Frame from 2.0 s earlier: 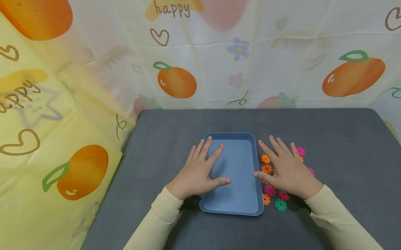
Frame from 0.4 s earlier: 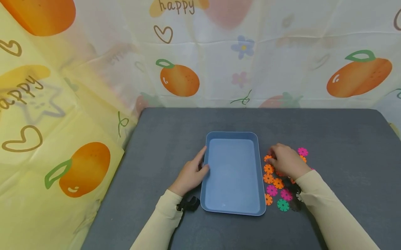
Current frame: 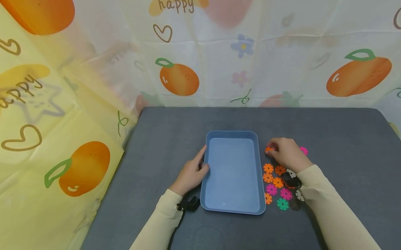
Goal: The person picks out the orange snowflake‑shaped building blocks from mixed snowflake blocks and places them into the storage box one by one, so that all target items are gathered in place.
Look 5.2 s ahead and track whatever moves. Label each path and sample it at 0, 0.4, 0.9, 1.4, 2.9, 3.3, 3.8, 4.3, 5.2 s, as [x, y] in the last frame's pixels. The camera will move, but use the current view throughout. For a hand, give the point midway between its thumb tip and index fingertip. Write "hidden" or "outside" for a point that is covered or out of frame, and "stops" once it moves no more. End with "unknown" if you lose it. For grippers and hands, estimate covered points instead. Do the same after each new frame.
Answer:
orange snowflake block: [268, 150] [256, 139] [233, 137] [218, 138] [214, 141] stops
right hand: [262, 151] [252, 137] [231, 136] [217, 137] [212, 141] [211, 142] [226, 144] [252, 146] [262, 167]

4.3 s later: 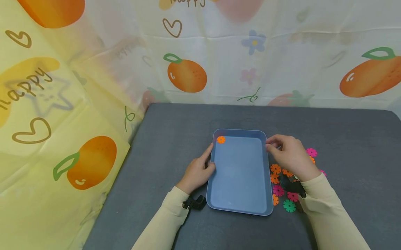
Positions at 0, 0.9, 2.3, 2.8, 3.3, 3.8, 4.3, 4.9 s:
orange snowflake block: [275, 169] [275, 168] [268, 145] [250, 141] [234, 140] [223, 143] [221, 147] [220, 149]
right hand: [261, 145] [270, 167] [265, 146] [247, 140] [233, 138] [222, 142] [221, 148] [222, 149]

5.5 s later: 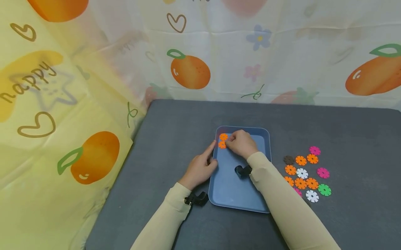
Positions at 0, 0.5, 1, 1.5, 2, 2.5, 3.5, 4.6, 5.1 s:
orange snowflake block: [277, 178] [277, 178] [277, 178] [277, 178] [277, 175] [277, 176] [268, 153] [229, 148] [224, 152]
right hand: [226, 145] [230, 141] [245, 146] [265, 157] [271, 175] [271, 177] [264, 152] [228, 147] [224, 150]

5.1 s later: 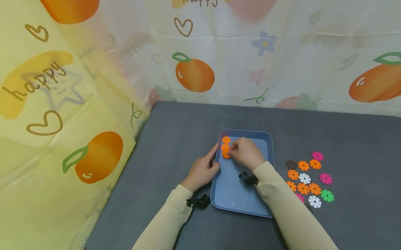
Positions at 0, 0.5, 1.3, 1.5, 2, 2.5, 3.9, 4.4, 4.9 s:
right hand: [226, 153] [226, 156] [227, 156] [227, 156] [230, 154] [239, 153] [275, 192] [275, 199] [275, 199]

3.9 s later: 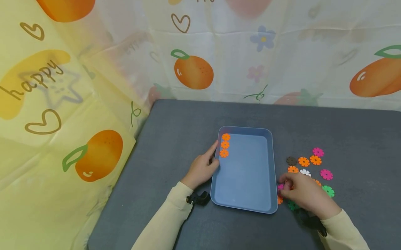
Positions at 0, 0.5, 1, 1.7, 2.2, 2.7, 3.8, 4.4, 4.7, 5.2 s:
orange snowflake block: [280, 200] [279, 195] [280, 195] [284, 180] [264, 167] [238, 159] [224, 162] stops
right hand: [275, 189] [274, 196] [275, 196] [280, 180] [262, 168] [238, 159] [224, 162] stops

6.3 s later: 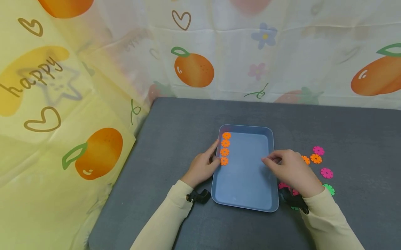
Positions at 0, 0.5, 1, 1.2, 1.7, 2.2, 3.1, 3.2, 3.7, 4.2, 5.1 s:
orange snowflake block: [291, 181] [291, 181] [291, 181] [291, 180] [290, 181] [290, 181] [284, 171] [282, 167] [273, 159] [249, 160] [226, 168]
right hand: [259, 162] [280, 166] [285, 177] [285, 180] [285, 181] [286, 181] [282, 170] [280, 167] [270, 158] [248, 159] [226, 167]

